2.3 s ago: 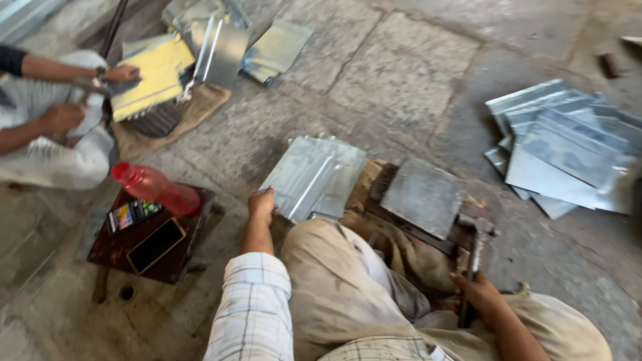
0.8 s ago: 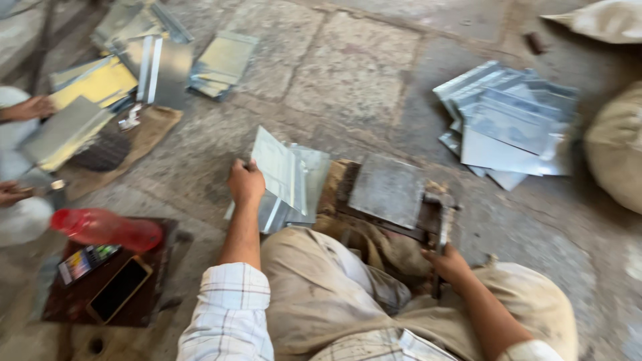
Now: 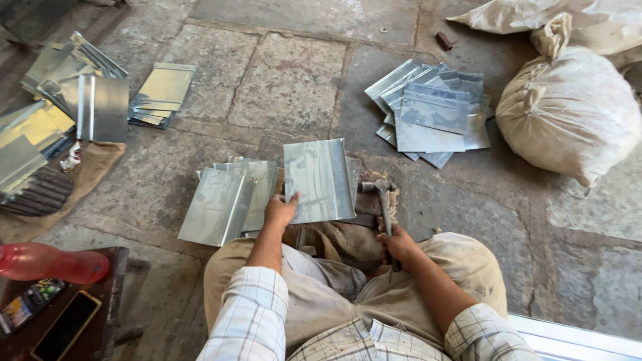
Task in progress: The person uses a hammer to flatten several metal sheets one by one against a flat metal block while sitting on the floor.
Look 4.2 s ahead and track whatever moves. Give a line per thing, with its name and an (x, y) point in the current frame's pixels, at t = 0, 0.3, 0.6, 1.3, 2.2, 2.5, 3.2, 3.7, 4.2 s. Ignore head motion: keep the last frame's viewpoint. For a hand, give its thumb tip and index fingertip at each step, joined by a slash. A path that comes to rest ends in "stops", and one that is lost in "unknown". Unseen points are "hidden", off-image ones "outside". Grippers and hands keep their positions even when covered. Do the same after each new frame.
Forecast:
silver metal sheet with folded edge: (318, 180) (314, 175) (300, 168) (302, 166) (308, 168) (309, 169) (312, 170) (316, 173) (319, 177)
metal hammer: (385, 214) (388, 219) (447, 179) (411, 171) (595, 179) (383, 216) (406, 204) (614, 181) (404, 173)
left hand: (304, 191)/(288, 198) (298, 185)/(289, 188) (286, 179)/(277, 184) (289, 177)/(280, 181) (294, 180)/(285, 184) (294, 181)/(284, 185) (296, 183)/(286, 185) (297, 184)/(288, 186) (300, 187)/(292, 188)
right hand: (374, 232)/(378, 229) (383, 240)/(387, 237) (434, 216)/(429, 209) (418, 210)/(420, 209) (543, 171)/(544, 169) (396, 233)/(397, 227) (404, 221)/(401, 223) (517, 176)/(520, 186) (416, 213)/(418, 213)

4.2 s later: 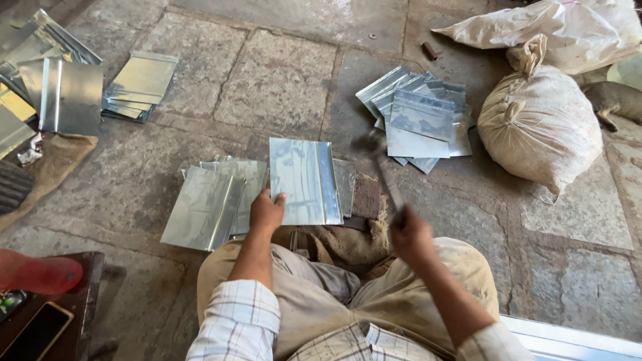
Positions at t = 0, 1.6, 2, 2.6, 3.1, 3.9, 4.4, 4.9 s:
silver metal sheet with folded edge: (305, 182) (306, 193) (306, 195) (308, 202) (305, 202) (304, 207) stops
metal hammer: (389, 180) (412, 163) (432, 206) (612, 195) (444, 135) (425, 132) (371, 197) (522, 195)
left hand: (286, 191)/(276, 192) (296, 204)/(269, 186) (296, 205)/(267, 187) (294, 201)/(270, 202) (289, 200)/(262, 196) stops
right hand: (399, 220)/(401, 220) (413, 197)/(415, 199) (386, 217)/(388, 213) (517, 161)/(534, 160) (424, 160)/(426, 163) (412, 155)/(415, 156) (371, 211)/(376, 202) (442, 164)/(454, 161)

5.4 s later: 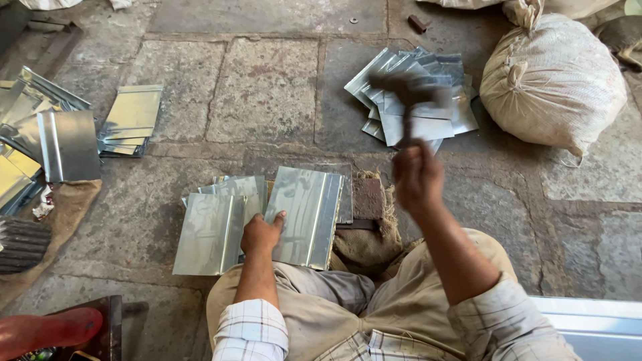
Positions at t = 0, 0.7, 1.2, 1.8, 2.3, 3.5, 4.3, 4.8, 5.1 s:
metal hammer: (408, 118) (380, 112) (365, 170) (358, 186) (445, 131) (406, 94) (462, 114) (365, 140) (425, 182)
right hand: (407, 147)/(397, 152) (394, 140)/(385, 146) (374, 187)/(373, 195) (366, 191)/(366, 197) (429, 172)/(409, 164) (411, 134)/(397, 136) (444, 163)/(422, 147) (377, 167)/(377, 174) (417, 213)/(397, 196)

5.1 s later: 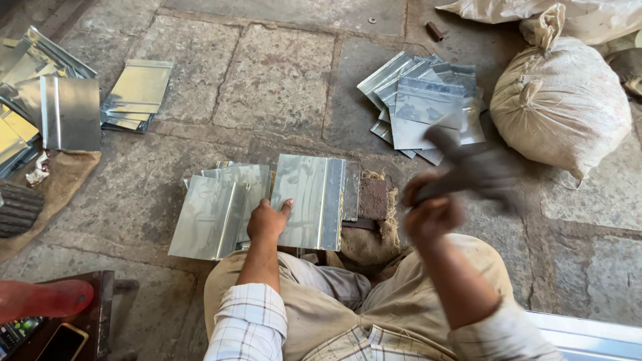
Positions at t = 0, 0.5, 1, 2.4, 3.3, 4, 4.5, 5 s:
metal hammer: (451, 180) (425, 108) (366, 180) (369, 178) (456, 123) (458, 127) (375, 187) (373, 214)
left hand: (292, 202)/(267, 205) (292, 201)/(266, 203) (293, 201)/(268, 205) (293, 198)/(268, 200) (292, 197)/(269, 200) (289, 195)/(268, 198) (286, 193)/(270, 198) (284, 190)/(268, 196)
right hand: (442, 211)/(420, 193) (433, 155)/(418, 146) (379, 203)/(377, 201) (378, 201)/(382, 208) (450, 168)/(434, 161) (459, 173)/(439, 173) (385, 210)/(387, 204) (374, 226)/(375, 227)

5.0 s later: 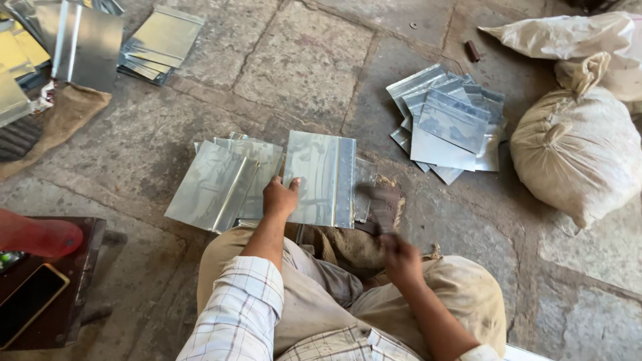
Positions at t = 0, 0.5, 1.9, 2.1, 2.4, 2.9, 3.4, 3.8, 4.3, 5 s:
metal hammer: (385, 219) (549, 223) (505, 197) (393, 217) (409, 185) (376, 223) (426, 226) (420, 204) (388, 213) (397, 199)
right hand: (385, 231)/(384, 232) (489, 246)/(487, 219) (478, 236)/(464, 219) (395, 238)/(387, 239) (418, 214)/(418, 205) (383, 241)/(385, 239) (420, 247)/(410, 233) (419, 237)/(418, 228) (394, 232)/(395, 223) (398, 218)/(399, 211)

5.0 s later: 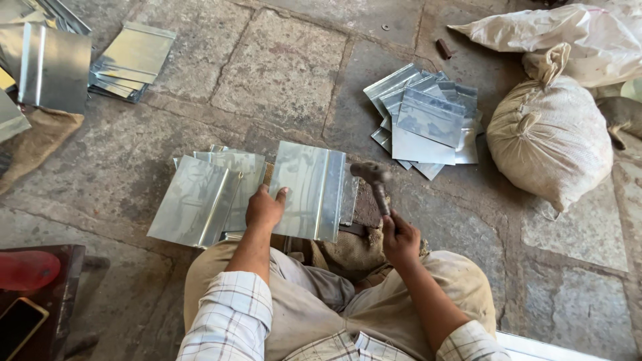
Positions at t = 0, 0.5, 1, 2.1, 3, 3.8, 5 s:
silver metal sheet with folded edge: (306, 192) (310, 200) (309, 202) (305, 196) (310, 198) (297, 177) (296, 175)
metal hammer: (381, 199) (375, 196) (370, 196) (380, 204) (379, 208) (574, 204) (374, 192)
left hand: (287, 189)/(266, 187) (290, 193)/(268, 189) (290, 196)/(268, 189) (277, 184)/(273, 190) (293, 201)/(287, 205) (285, 181)/(262, 186) (283, 179)/(261, 184)
right hand: (384, 217)/(385, 210) (378, 212)/(378, 211) (374, 211)/(377, 208) (368, 209)/(369, 217) (369, 210)/(370, 219) (606, 310)/(599, 297) (379, 211)/(381, 213)

